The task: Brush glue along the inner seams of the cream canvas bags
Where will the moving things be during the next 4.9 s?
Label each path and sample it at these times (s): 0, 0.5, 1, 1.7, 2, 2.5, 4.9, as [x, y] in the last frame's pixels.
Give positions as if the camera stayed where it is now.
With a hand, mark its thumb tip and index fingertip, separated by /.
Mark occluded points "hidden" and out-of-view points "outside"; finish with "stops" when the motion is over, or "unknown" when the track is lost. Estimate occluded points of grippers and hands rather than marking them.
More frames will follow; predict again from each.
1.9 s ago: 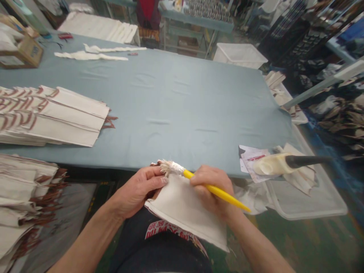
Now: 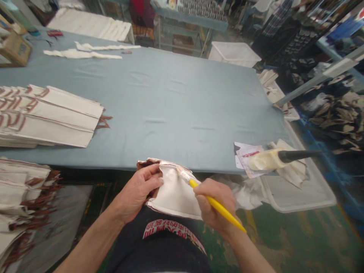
yellow-handled glue brush: [208, 198] [198, 209] [212, 215] [228, 186] [213, 181] [240, 162] hidden
cream canvas bag with brown trim: [173, 192] [171, 198] [171, 205] [190, 215] [192, 220] [208, 190] [183, 182]
left hand: [172, 184]/[172, 171] [172, 190]/[172, 176] [172, 200]/[171, 180] [180, 205]/[182, 191] [184, 200]/[186, 184] [179, 208]/[183, 198] [179, 192]/[184, 204]
right hand: [200, 194]/[194, 196] [190, 208]/[182, 209] [199, 209]/[193, 212] [218, 180]/[212, 176] [203, 179]/[197, 176] [236, 156]/[222, 157] unknown

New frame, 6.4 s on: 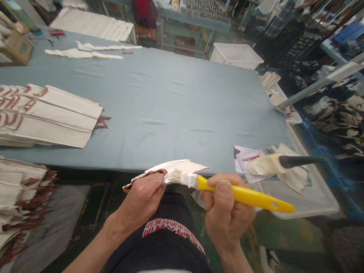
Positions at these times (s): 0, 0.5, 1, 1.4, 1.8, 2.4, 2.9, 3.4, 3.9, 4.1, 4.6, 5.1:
yellow-handled glue brush: [226, 190] [213, 178] [211, 187] [236, 203] [231, 216] [247, 204] [251, 215] [221, 229] [231, 256] [238, 228] [227, 233] [218, 226]
cream canvas bag with brown trim: [167, 171] [166, 172] [168, 174] [173, 182] [192, 215] [190, 206] [191, 213] [181, 211] [194, 215] [197, 212] [191, 215] [184, 208]
left hand: [161, 181]/[166, 191] [159, 183]/[166, 190] [159, 186]/[168, 194] [165, 188]/[169, 196] [185, 209]/[189, 206] [181, 203]/[188, 201] [182, 205]/[187, 208] [182, 203]/[178, 212] [193, 208]/[191, 196] [191, 209]/[190, 198] [196, 207]/[195, 199] [180, 201]/[181, 198]
right hand: [213, 182]/[202, 186] [211, 169]/[200, 179] [210, 176]/[198, 186] [232, 189]/[218, 200] [214, 205]/[204, 202] [238, 198]/[222, 196] [224, 202]/[216, 202] [205, 216]/[196, 221] [221, 253]/[207, 243] [222, 214]/[216, 220] [207, 222]/[199, 227] [205, 224]/[195, 227]

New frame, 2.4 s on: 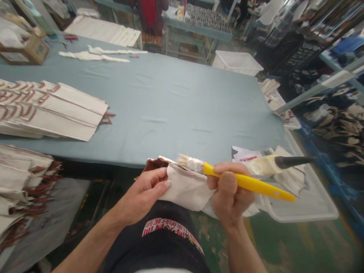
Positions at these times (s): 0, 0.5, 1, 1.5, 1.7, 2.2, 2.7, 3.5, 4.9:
yellow-handled glue brush: [232, 178] [236, 189] [209, 198] [215, 218] [225, 202] [215, 204] [207, 198] [154, 192] [68, 196]
cream canvas bag with brown trim: [185, 187] [185, 193] [176, 192] [188, 195] [191, 193] [185, 195] [180, 190] [151, 173] [67, 193]
left hand: [177, 183]/[184, 184] [178, 185]/[183, 190] [178, 184]/[174, 194] [187, 187]/[187, 180] [186, 189]/[185, 182] [189, 187]/[190, 183] [176, 183]/[177, 183] [146, 172]/[153, 175] [61, 187]/[85, 184]
right hand: [224, 173]/[212, 174] [214, 179]/[207, 181] [196, 188]/[189, 193] [207, 213]/[197, 210] [212, 191]/[206, 196] [198, 195]/[191, 199] [196, 195]/[188, 200] [137, 191]/[133, 194] [52, 192]/[63, 195]

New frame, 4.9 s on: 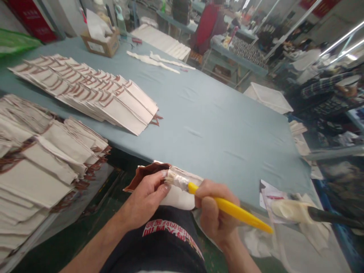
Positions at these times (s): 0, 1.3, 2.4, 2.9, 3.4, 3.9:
yellow-handled glue brush: [215, 201] [218, 117] [177, 109] [143, 112] [142, 117] [132, 125]
cream canvas bag with brown trim: [175, 190] [184, 136] [127, 124] [117, 129] [111, 127] [112, 124]
left hand: [177, 184]/[182, 184] [186, 141]/[194, 147] [120, 135]/[129, 136] [113, 140]/[125, 141] [109, 137]/[119, 139] [111, 133]/[120, 134]
right hand: [202, 193]/[193, 195] [214, 113]/[208, 125] [170, 101]/[172, 115] [132, 107]/[132, 125] [132, 111]/[131, 125] [121, 118]/[121, 133]

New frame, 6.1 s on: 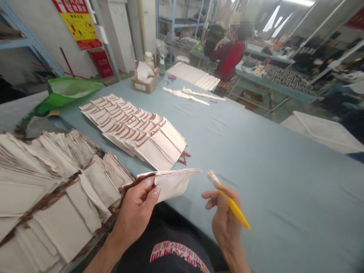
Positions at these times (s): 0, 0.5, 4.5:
yellow-handled glue brush: [227, 199] [239, 193] hidden
cream canvas bag with brown trim: [168, 184] [181, 172] [168, 149]
left hand: [162, 186]/[167, 179] [171, 165]/[171, 163] outside
right hand: [222, 196]/[216, 189] [233, 189]/[224, 184] unknown

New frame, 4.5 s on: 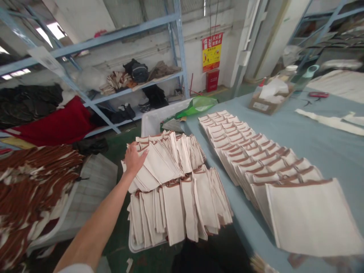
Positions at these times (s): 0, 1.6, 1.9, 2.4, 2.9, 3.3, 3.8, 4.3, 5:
cream canvas bag with brown trim: [142, 168] outside hidden hidden hidden hidden hidden hidden hidden
left hand: [147, 151]/[140, 145] outside/[268, 247] unknown

